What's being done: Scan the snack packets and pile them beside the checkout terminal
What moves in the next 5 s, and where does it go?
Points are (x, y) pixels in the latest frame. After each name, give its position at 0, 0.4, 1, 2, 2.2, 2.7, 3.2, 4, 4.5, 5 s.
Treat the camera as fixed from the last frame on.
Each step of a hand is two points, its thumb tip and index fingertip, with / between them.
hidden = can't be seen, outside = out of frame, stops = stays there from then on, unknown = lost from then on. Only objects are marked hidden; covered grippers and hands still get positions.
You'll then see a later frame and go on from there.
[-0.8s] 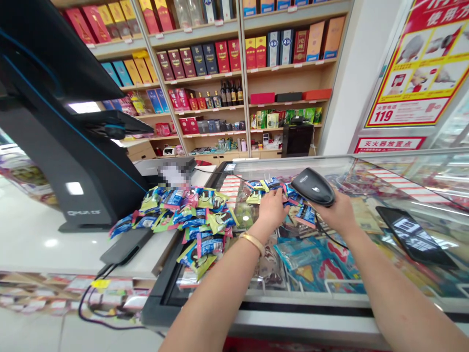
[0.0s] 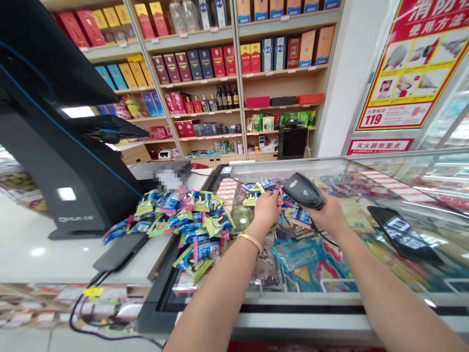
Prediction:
black handheld barcode scanner: (303, 191) (304, 190) (287, 205) (293, 201) (295, 198) (297, 196) (294, 197) (297, 198) (288, 207) (290, 204)
blue and pink snack packet: (280, 198) (269, 200) (245, 194) (235, 190) (218, 204) hidden hidden hidden hidden hidden
blue and pink snack packet: hidden hidden hidden (261, 213) (261, 213) (261, 213) (261, 213) (254, 202) (243, 195) (241, 194)
left hand: (279, 204)/(280, 197) (269, 201)/(271, 202) (251, 204)/(242, 195) (231, 196)/(231, 196) (215, 207)/(217, 201) (230, 210)/(230, 200) (261, 220)/(261, 203) (257, 212)/(256, 194) (248, 203)/(242, 186) (245, 202)/(239, 185)
right hand: (300, 202)/(301, 193) (301, 202)/(301, 193) (286, 219)/(282, 211) (290, 215)/(286, 203) (292, 212)/(289, 203) (293, 207)/(294, 204) (293, 210)/(291, 203) (294, 211)/(292, 204) (287, 219)/(285, 210) (290, 218)/(286, 210)

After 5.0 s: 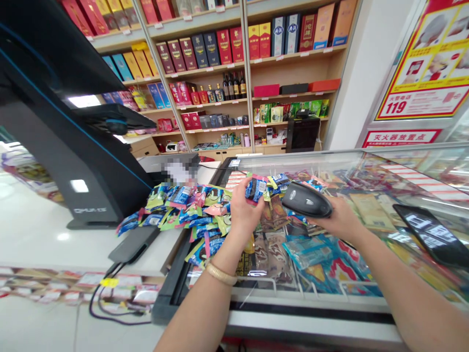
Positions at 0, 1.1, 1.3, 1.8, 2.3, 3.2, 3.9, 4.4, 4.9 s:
black handheld barcode scanner: (306, 200) (324, 184) (321, 186) (321, 185) (308, 200) (308, 202) (309, 200) (315, 193) (318, 189)
blue and pink snack packet: hidden (294, 204) (295, 200) (284, 194) (260, 193) (259, 195) hidden hidden hidden
left hand: (257, 197)/(251, 179) (277, 208)/(273, 192) (309, 221)/(297, 200) (285, 203)/(283, 193) (259, 195)/(261, 194) (260, 194)/(262, 192) (196, 194)/(198, 181) (204, 191)/(204, 179) (274, 198)/(264, 187)
right hand: (306, 215)/(302, 206) (320, 198)/(321, 190) (318, 198)/(320, 191) (318, 198)/(318, 187) (307, 216)/(303, 205) (305, 217)/(303, 207) (308, 216)/(305, 205) (313, 209)/(311, 201) (317, 202)/(316, 195)

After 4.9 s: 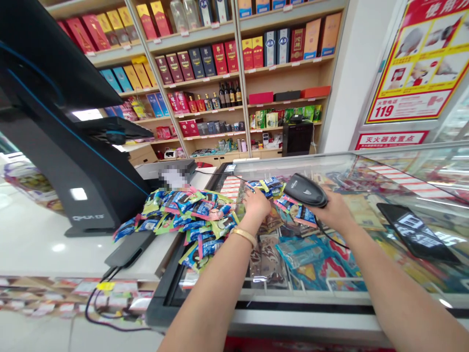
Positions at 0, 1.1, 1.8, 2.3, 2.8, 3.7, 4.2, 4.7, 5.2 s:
black handheld barcode scanner: (306, 191) (294, 202) (291, 206) (293, 203) (298, 199) (310, 188) (309, 186) (308, 186) (293, 203)
blue and green snack packet: (258, 190) (253, 191) (255, 193) (255, 194) (204, 229) (184, 252) stops
blue and green snack packet: hidden hidden hidden hidden hidden (255, 187) (272, 182) (266, 181) (256, 194)
left hand: (267, 201)/(257, 191) (258, 199)/(249, 181) (262, 203)/(250, 181) (262, 200)/(251, 181) (205, 239)/(199, 219) (249, 203)/(245, 185) (274, 188)/(266, 182) (272, 183)/(263, 182) (250, 194)/(248, 183)
right hand: (304, 203)/(304, 197) (293, 216)/(291, 206) (290, 220)/(286, 210) (292, 217)/(288, 205) (296, 215)/(298, 209) (305, 201)/(309, 197) (303, 197)/(305, 189) (304, 198)/(304, 189) (293, 217)/(288, 205)

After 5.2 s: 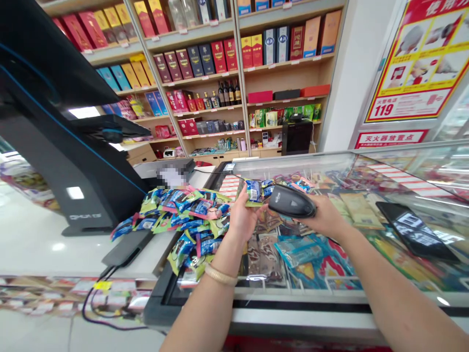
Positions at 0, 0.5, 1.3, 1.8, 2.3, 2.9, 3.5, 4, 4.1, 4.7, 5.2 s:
black handheld barcode scanner: (292, 201) (291, 203) (298, 198) (301, 194) (306, 190) (310, 183) (306, 186) (307, 188) (304, 191) (289, 211) (288, 212)
blue and green snack packet: (254, 193) (256, 193) (237, 215) hidden hidden hidden hidden hidden hidden hidden hidden
blue and green snack packet: hidden hidden hidden hidden hidden (268, 190) (265, 200) (253, 192) (250, 195) (242, 200) (243, 200)
left hand: (248, 193)/(247, 182) (251, 196)/(248, 182) (236, 229)/(231, 204) (206, 245)/(205, 224) (226, 212)/(222, 194) (273, 179)/(268, 183) (262, 206)/(264, 205) (252, 190)/(253, 190) (246, 192)/(248, 190) (238, 189)/(253, 192) (240, 190)/(253, 193)
right hand: (292, 216)/(287, 204) (292, 217)/(287, 208) (297, 212)/(294, 200) (300, 208)/(298, 198) (303, 203)/(302, 189) (311, 195)/(313, 190) (307, 198)/(307, 187) (307, 200)/(305, 194) (306, 203)/(303, 198) (290, 222)/(286, 216) (290, 224)/(284, 218)

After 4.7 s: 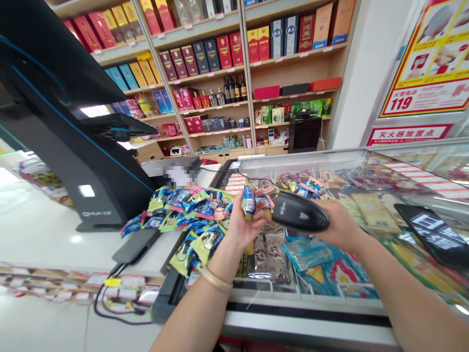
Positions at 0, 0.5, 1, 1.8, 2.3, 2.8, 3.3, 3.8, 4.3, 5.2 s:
black handheld barcode scanner: (299, 212) (298, 214) (307, 201) (310, 198) (310, 194) (309, 194) (305, 196) (305, 197) (315, 189) (330, 180)
blue and green snack packet: (248, 199) (250, 200) (234, 208) (208, 221) (207, 226) stops
blue and pink snack packet: hidden hidden (262, 203) (262, 203) (264, 201) (265, 199) (266, 183) (268, 183) (259, 191) (246, 204)
right hand: (300, 225)/(296, 218) (300, 226)/(294, 219) (302, 218)/(302, 208) (308, 214)/(305, 201) (312, 208)/(310, 203) (308, 207)/(305, 197) (303, 211)/(300, 195) (304, 210)/(301, 194) (312, 203)/(312, 198) (329, 195)/(330, 189)

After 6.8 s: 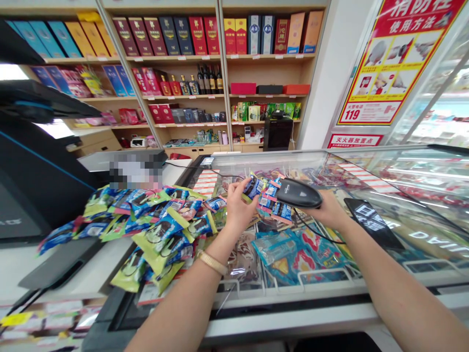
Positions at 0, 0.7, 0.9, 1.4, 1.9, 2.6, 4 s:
black handheld barcode scanner: (298, 194) (307, 188) (309, 186) (304, 190) (304, 190) (300, 196) (325, 179)
blue and green snack packet: (252, 188) (232, 190) (226, 191) (214, 193) (214, 193) (214, 193) hidden
blue and pink snack packet: (266, 203) (266, 203) (266, 203) (266, 203) (253, 194) (253, 177) hidden
left hand: (254, 196)/(252, 179) (222, 198)/(219, 192) (226, 198)/(226, 184) (259, 206)/(259, 210) (249, 187)/(244, 193) (254, 185)/(247, 191) (215, 187)/(204, 180)
right hand: (296, 208)/(295, 200) (302, 201)/(302, 193) (303, 200)/(304, 194) (300, 202)/(299, 194) (299, 203)/(299, 196) (295, 209)/(295, 201) (314, 190)/(319, 185)

